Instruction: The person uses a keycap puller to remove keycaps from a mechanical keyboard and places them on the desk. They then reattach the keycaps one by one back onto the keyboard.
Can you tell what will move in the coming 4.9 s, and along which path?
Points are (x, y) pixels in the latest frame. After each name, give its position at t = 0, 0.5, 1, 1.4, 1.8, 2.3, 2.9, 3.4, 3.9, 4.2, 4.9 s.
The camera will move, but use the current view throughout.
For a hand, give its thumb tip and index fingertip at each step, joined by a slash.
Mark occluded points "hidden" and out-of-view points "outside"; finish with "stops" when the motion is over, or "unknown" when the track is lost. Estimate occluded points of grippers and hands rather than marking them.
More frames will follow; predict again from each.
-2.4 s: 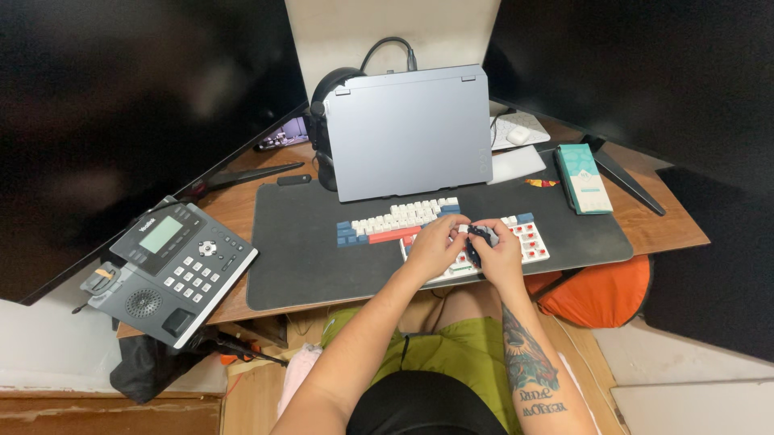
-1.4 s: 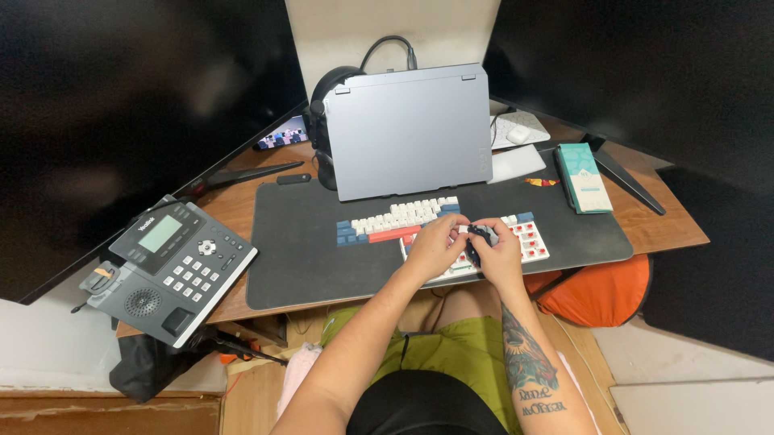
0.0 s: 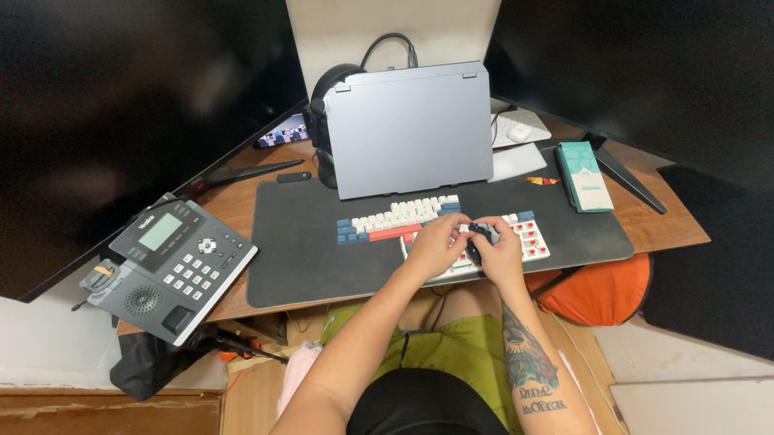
dark patterned cloth: (478, 238) (479, 237) (477, 237) (482, 237) (485, 237) (483, 244) (480, 244) (491, 232) (429, 216) (419, 221) (421, 219)
left hand: (469, 237)/(466, 222) (468, 236)/(467, 222) (463, 232)/(465, 220) (459, 225)/(458, 212) (463, 246)/(465, 235) (463, 247)/(463, 234) (461, 248)/(459, 233) (467, 252)/(460, 240) (391, 202)/(390, 203) (392, 201)/(391, 201) (388, 206)/(382, 207)
right hand: (474, 233)/(475, 224) (475, 232)/(476, 224) (475, 232)/(476, 225) (478, 231)/(480, 226) (483, 230)/(486, 224) (478, 250)/(471, 235) (474, 248)/(463, 236) (486, 231)/(480, 217) (423, 211)/(425, 185) (414, 217)/(418, 190) (416, 217)/(417, 196)

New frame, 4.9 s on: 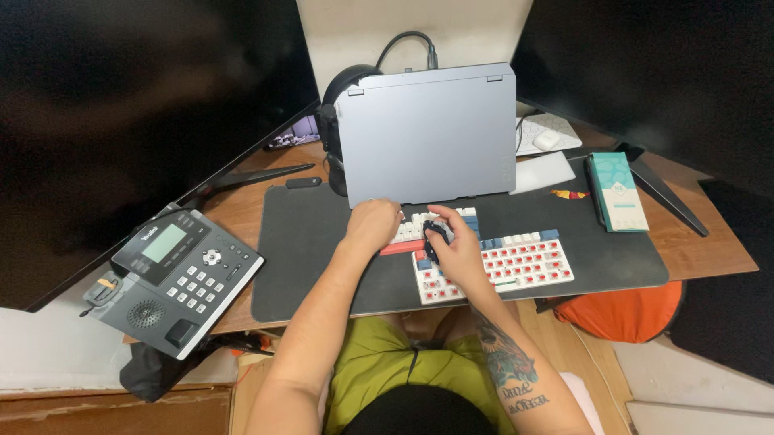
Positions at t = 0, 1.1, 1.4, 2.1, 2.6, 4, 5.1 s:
dark patterned cloth: (434, 234) (495, 260) (493, 260) (491, 258) (495, 260) (512, 252) (510, 255)
left hand: (400, 215)/(394, 216) (479, 255)/(479, 241) (477, 256)/(478, 242) (475, 249)/(475, 237) (475, 254)/(478, 238) (484, 253)/(491, 238) (482, 257)/(487, 245)
right hand: (429, 232)/(430, 210) (490, 251)/(495, 244) (487, 252)/(490, 245) (485, 255)/(487, 247) (488, 253)/(490, 246) (503, 252)/(504, 239) (500, 255)/(505, 245)

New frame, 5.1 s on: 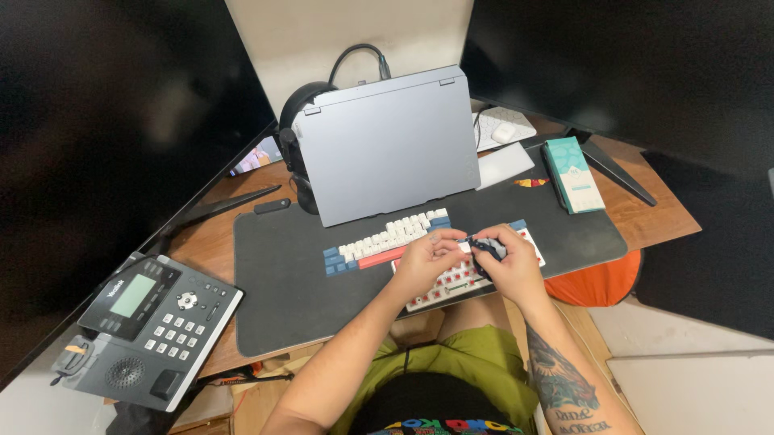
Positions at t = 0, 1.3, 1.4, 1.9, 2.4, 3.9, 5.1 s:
dark patterned cloth: (486, 249) (487, 262) (482, 264) (472, 263) (476, 258) (415, 240) (465, 252)
left hand: (459, 254)/(463, 241) (461, 257)/(459, 245) (461, 256)/(457, 246) (457, 263)/(454, 242) (457, 262)/(453, 245) (383, 222)/(378, 220) (453, 250)/(454, 235)
right hand: (477, 250)/(480, 239) (482, 266)/(469, 249) (477, 269)/(463, 249) (473, 266)/(457, 253) (476, 262)/(460, 250) (408, 238)/(401, 225) (463, 251)/(462, 239)

